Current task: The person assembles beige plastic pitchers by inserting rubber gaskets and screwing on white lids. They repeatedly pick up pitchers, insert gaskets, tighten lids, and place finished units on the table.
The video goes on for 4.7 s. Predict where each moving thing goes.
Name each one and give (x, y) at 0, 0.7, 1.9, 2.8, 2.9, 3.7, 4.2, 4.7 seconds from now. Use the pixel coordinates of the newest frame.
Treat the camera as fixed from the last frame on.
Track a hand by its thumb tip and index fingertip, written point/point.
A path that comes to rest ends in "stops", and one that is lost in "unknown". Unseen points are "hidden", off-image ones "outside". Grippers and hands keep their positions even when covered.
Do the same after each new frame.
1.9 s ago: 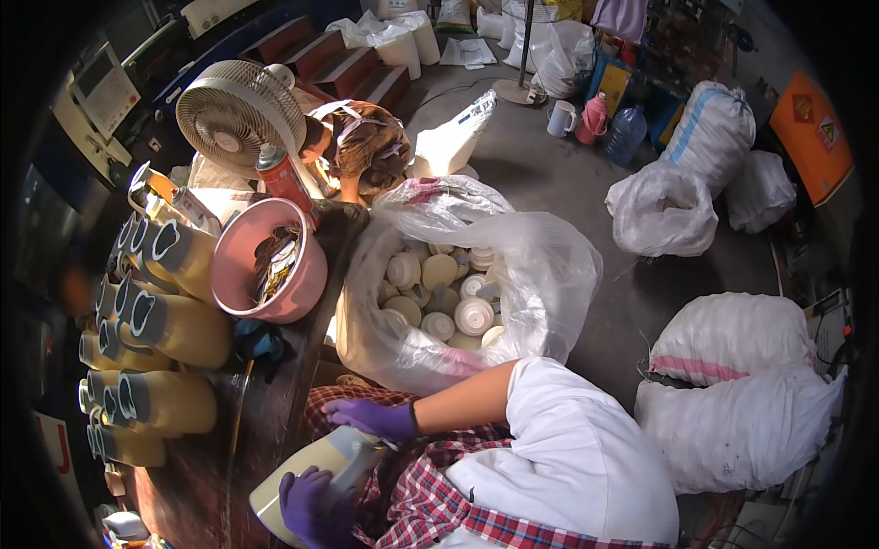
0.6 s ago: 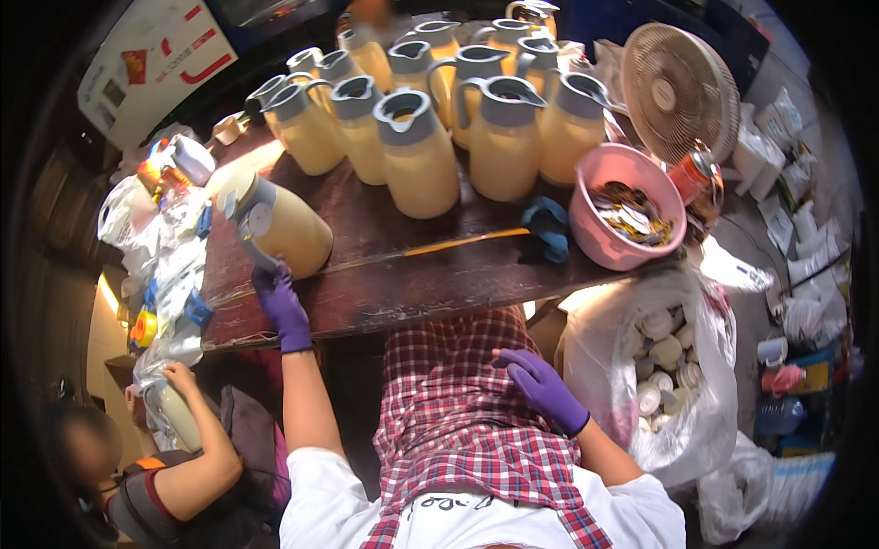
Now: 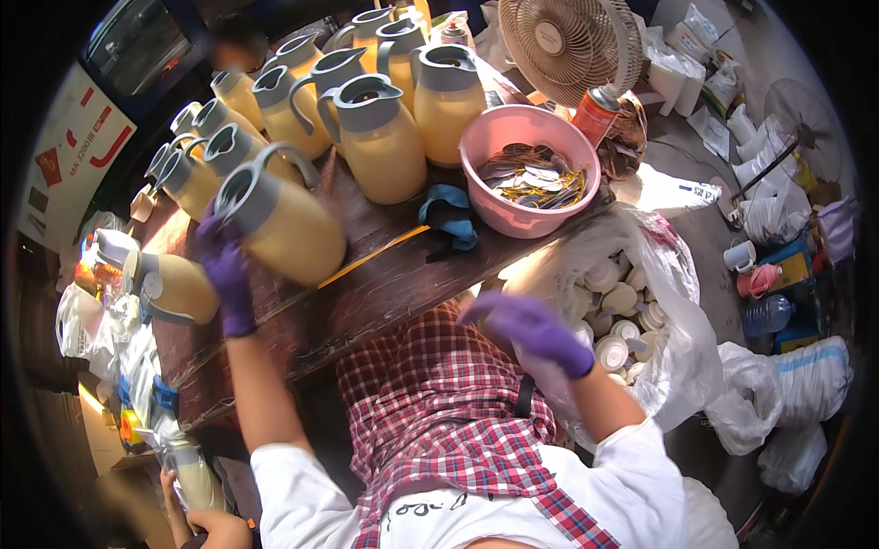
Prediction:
beige pitcher with grey handle: (282, 224) (266, 311) (266, 311) (281, 329) (276, 339) (257, 311) (271, 304) (316, 359)
left hand: (232, 225)/(227, 217) (218, 368)/(202, 348) (339, 358)/(351, 345) (217, 334)/(207, 309) (217, 332)/(205, 309) (208, 318)/(204, 306) (247, 371)/(227, 354) (258, 408)/(257, 380)
right hand: (492, 321)/(469, 309) (490, 161)/(490, 158) (404, 326)/(386, 311) (233, 331)/(229, 317) (228, 340)/(224, 325) (248, 338)/(229, 330) (605, 317)/(620, 299) (600, 296)/(619, 271)

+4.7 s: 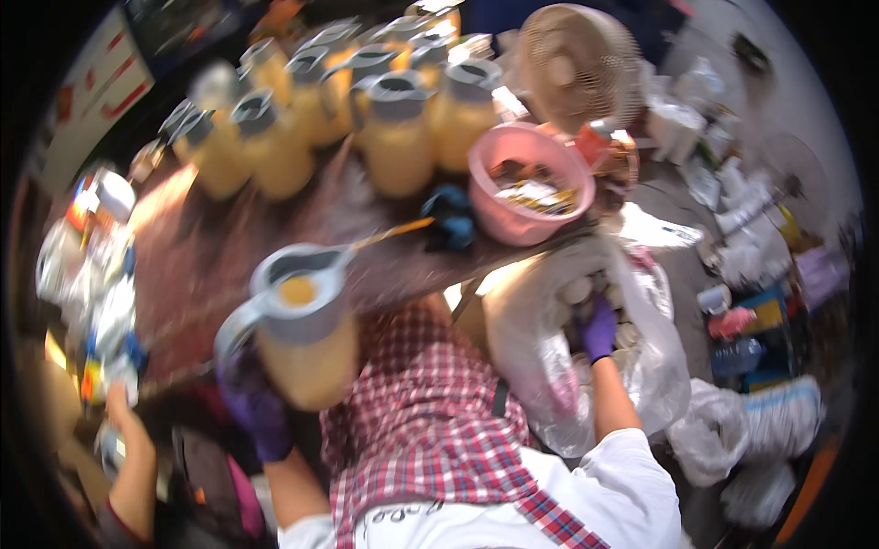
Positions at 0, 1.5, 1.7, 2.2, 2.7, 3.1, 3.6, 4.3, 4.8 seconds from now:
beige pitcher with grey handle: (305, 329) (373, 397) (353, 396) (381, 379) (327, 394) (372, 383) (356, 402) (317, 357) (151, 264)
white round lid: hidden hidden hidden (443, 355) (433, 349) (427, 345) (351, 411) (309, 331) (116, 246)
left hand: (238, 372)/(241, 344) (373, 369)/(375, 359) (355, 367)/(372, 357) (405, 410)/(380, 391) (333, 387)/(353, 369) (424, 405)/(400, 381) (389, 408)/(366, 380) (325, 412)/(311, 388) (165, 309)/(143, 313)
right hand: (576, 312)/(597, 291) (421, 400)/(386, 370) (408, 440)/(359, 439) (456, 350)/(436, 325) (397, 469)/(328, 473) (419, 316)/(405, 292) (404, 396)/(369, 387) (447, 300)/(437, 284) (436, 346)/(425, 344)

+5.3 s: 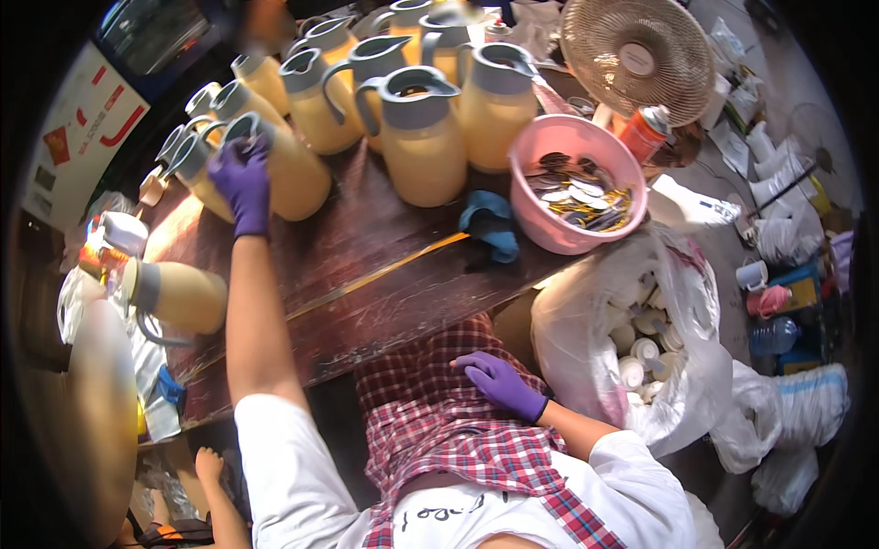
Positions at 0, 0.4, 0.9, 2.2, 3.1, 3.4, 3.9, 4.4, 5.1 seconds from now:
beige pitcher with grey handle: (283, 169) (291, 320) (288, 294) (271, 323) (271, 323) (271, 323) (271, 323) (257, 306) (383, 370)
round tag with gold loop: hidden hidden hidden (469, 293) (353, 290) (262, 310) (214, 324) hidden hidden
left hand: (254, 146)/(242, 147) (221, 303)/(214, 288) (223, 273)/(212, 242) (445, 347)/(441, 275) (291, 364)/(304, 361) (240, 351)/(228, 320) (207, 319)/(204, 308) (241, 340)/(220, 324) (301, 401)/(308, 365)
right hand: (469, 371)/(457, 363) (585, 181)/(583, 175) (581, 167)/(578, 160) (473, 287)/(462, 268) (370, 279)/(365, 278) (267, 294)/(255, 284) (259, 325)/(227, 316) (281, 348)/(251, 345) (609, 380)/(618, 352)

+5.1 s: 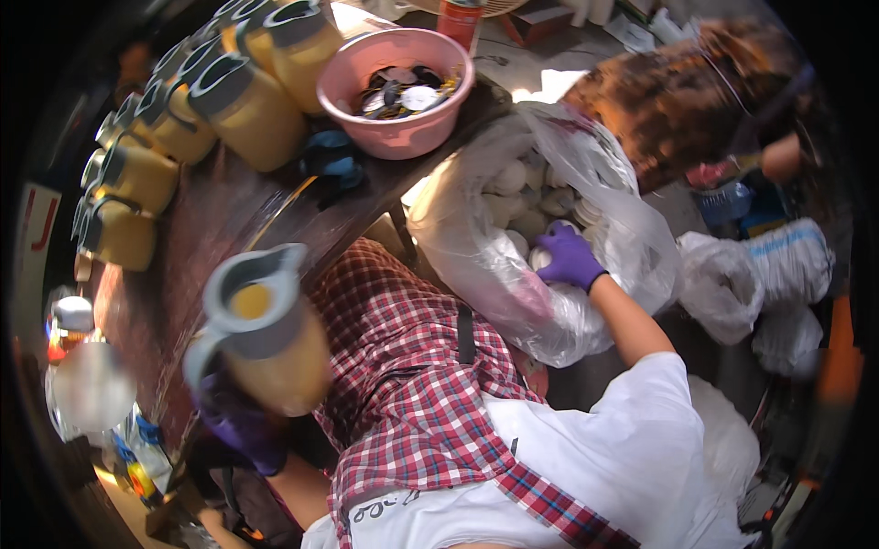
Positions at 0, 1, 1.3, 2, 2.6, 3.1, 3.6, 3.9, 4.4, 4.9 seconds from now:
beige pitcher with grey handle: (269, 334) (332, 390) (310, 360) (308, 385) (191, 379) (172, 542) stops
beige pitcher with grey handle: (117, 233) (117, 233) (117, 233) (117, 233) (117, 233) (117, 233) (112, 239) (153, 247) (162, 277) (162, 277)
white round lid: (544, 255) (364, 371) (374, 296) (371, 304) (138, 331) hidden hidden hidden hidden hidden
round tag with gold loop: hidden hidden hidden hidden hidden hidden hidden hidden (276, 169) (247, 266)
left hand: (210, 389)/(213, 355) (303, 360)/(305, 341) (337, 363)/(311, 345) (367, 392)/(333, 380) (191, 427)/(179, 426) (142, 343)/(120, 355) (128, 212)/(127, 222) (159, 277)/(157, 270) (259, 312)/(228, 292) (222, 339)/(223, 332)
right hand: (540, 274)/(539, 242) (408, 390)/(330, 379) (357, 266)/(317, 222) (345, 294)/(310, 274) (337, 304)/(325, 305) (355, 316)/(348, 315) (382, 165)/(355, 163) (409, 103)/(394, 99) (280, 169)/(275, 162) (253, 269)/(255, 262)

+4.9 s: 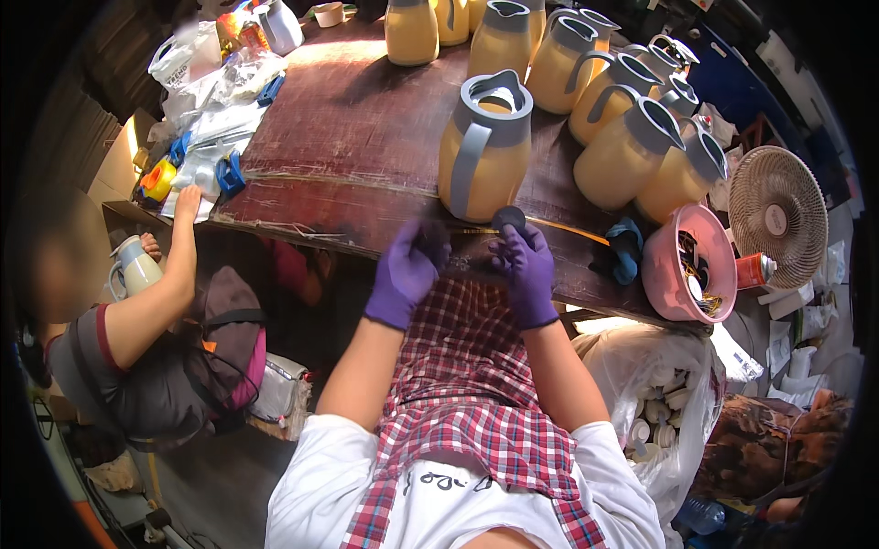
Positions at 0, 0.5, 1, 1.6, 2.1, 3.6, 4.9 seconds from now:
beige pitcher with grey handle: (486, 150) (486, 150) (486, 150) (486, 150) (486, 150) (540, 371) (553, 357)
white round lid: hidden hidden hidden hidden hidden (678, 415) (638, 396)
round tag with gold loop: (508, 221) (474, 113) (463, 129) (467, 122) (446, 99) hidden hidden
left hand: (416, 224)/(427, 223) (440, 121)/(459, 97) (437, 122)/(473, 112) (422, 110)/(432, 96) (427, 100)/(456, 88) (518, 326)/(522, 299) (565, 367)/(562, 348)
right hand: (510, 228)/(511, 224) (486, 123)/(492, 107) (477, 132)/(485, 121) (478, 130)/(491, 122) (481, 139)/(489, 99) (665, 416)/(675, 395) (633, 368)/(636, 325)

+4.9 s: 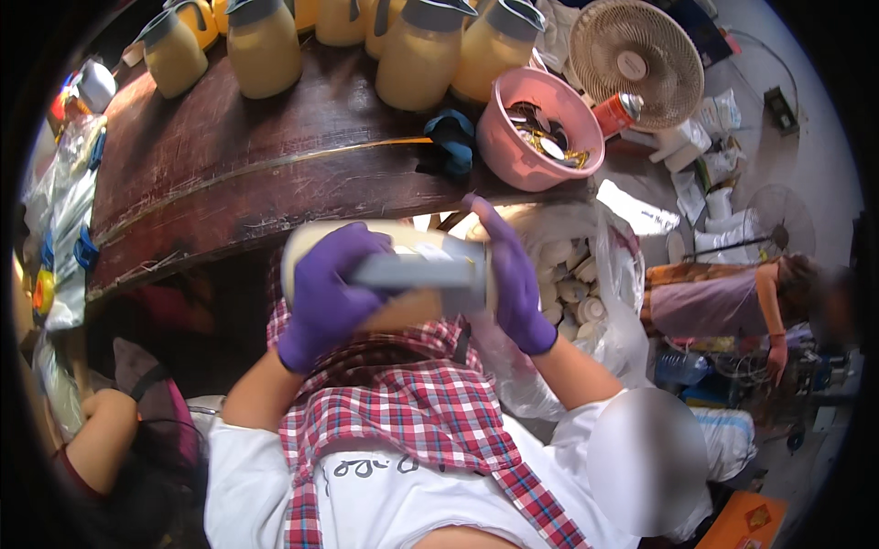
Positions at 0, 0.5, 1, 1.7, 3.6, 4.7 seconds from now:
beige pitcher with grey handle: (391, 276) (380, 310) (133, 189) (119, 141) stops
white round lid: (492, 279) (461, 272) (98, 112) (87, 116) stops
round tag with gold loop: hidden hidden hidden hidden (356, 144) (170, 168)
left hand: (406, 281)/(391, 262) (377, 300)/(362, 273) (81, 252)/(89, 226) (243, 58)/(217, 30) (285, 220)/(290, 205) (150, 174)/(153, 147)
right hand: (495, 253)/(482, 206) (465, 249)/(436, 226) (393, 260)/(381, 248) (370, 290)/(361, 278) (368, 152)/(360, 151) (229, 143)/(222, 122)

